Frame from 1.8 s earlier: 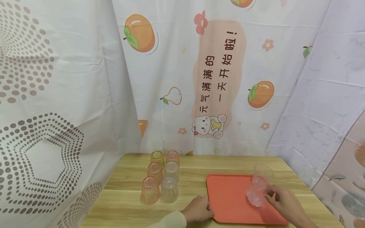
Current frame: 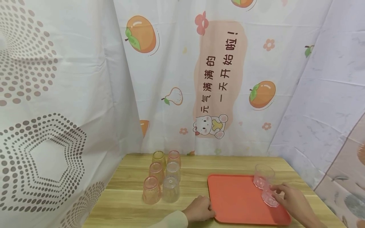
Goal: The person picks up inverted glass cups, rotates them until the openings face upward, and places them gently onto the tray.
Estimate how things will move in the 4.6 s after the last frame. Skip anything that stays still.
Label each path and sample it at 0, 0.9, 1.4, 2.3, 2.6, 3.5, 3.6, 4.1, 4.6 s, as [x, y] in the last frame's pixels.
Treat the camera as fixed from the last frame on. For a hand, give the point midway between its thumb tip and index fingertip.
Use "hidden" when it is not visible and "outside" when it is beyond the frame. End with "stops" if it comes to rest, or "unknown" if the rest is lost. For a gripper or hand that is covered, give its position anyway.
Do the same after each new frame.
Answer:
left hand: [211, 220] [209, 219] [211, 219] [211, 218] [211, 218] [211, 218] [210, 217] [201, 200] [188, 187]
right hand: [273, 196] [259, 200] [249, 209] [234, 218] [228, 223] [219, 227] stops

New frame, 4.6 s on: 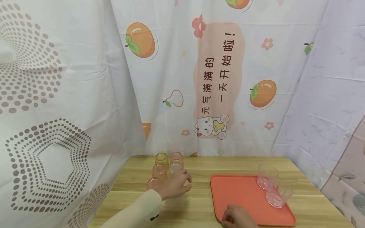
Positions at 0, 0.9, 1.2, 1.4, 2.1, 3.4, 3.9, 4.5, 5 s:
clear glass cup: [174, 191] [175, 193] [175, 193] [176, 193] [176, 193] [182, 193] [186, 193] [192, 193] [197, 191]
left hand: [190, 187] [176, 186] [176, 187] [176, 187] [176, 188] [184, 188] [187, 189] [192, 189] [197, 189]
right hand: outside [222, 227] outside [222, 227] [222, 227] outside outside [220, 224] [216, 214]

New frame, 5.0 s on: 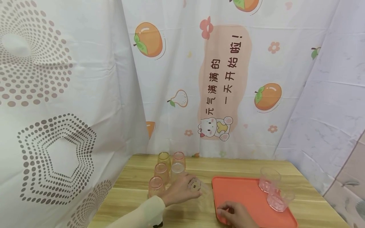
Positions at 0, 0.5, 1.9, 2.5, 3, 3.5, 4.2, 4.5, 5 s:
clear glass cup: [199, 191] [204, 191] [216, 195] [223, 195] [230, 193] [237, 193] [253, 199] [258, 202] [265, 207]
left hand: [199, 189] [205, 193] [204, 204] [210, 219] [215, 220] stops
right hand: [218, 214] [217, 211] [225, 202] [232, 201] [238, 198] [245, 199] [263, 209] [267, 212] [271, 217]

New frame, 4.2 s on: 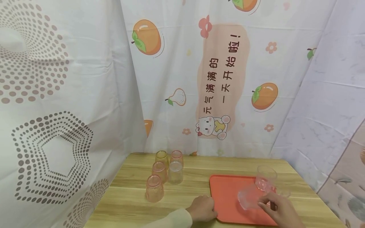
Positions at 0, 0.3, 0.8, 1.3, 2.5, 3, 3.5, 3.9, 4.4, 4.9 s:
clear glass cup: [250, 197] [255, 199] [262, 205] [268, 207] stops
right hand: [260, 207] [263, 210] [268, 214] [270, 216] [269, 213] [260, 208] [248, 211] [240, 218] [231, 225] outside

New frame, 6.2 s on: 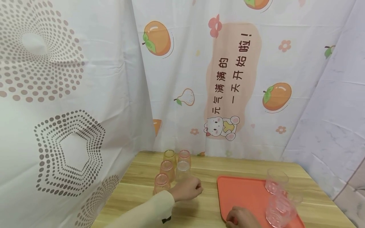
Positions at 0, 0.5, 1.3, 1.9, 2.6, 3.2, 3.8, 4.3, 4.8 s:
pink glass cup: [162, 184] [162, 184] [162, 184] [163, 187] [164, 187] [164, 187] [166, 189] [171, 192] [178, 195]
left hand: [199, 194] [187, 186] [171, 185] [165, 185] [164, 184] [161, 186] [164, 185] [169, 187] [176, 189]

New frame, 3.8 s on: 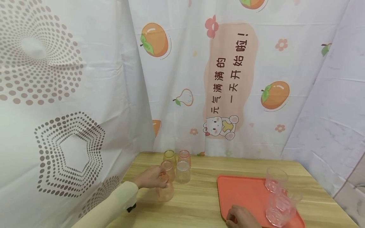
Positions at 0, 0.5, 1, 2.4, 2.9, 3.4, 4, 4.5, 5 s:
pink glass cup: [165, 188] [169, 190] [176, 193] [199, 195] [205, 195] [208, 194] [211, 193] [215, 193] [220, 189]
left hand: [164, 185] [169, 187] [175, 188] [200, 189] [205, 192] [206, 190] [207, 195] [208, 195] [207, 204]
right hand: [227, 227] [227, 227] [227, 226] [225, 223] [221, 210] [221, 206] [224, 200] [225, 197] [230, 194]

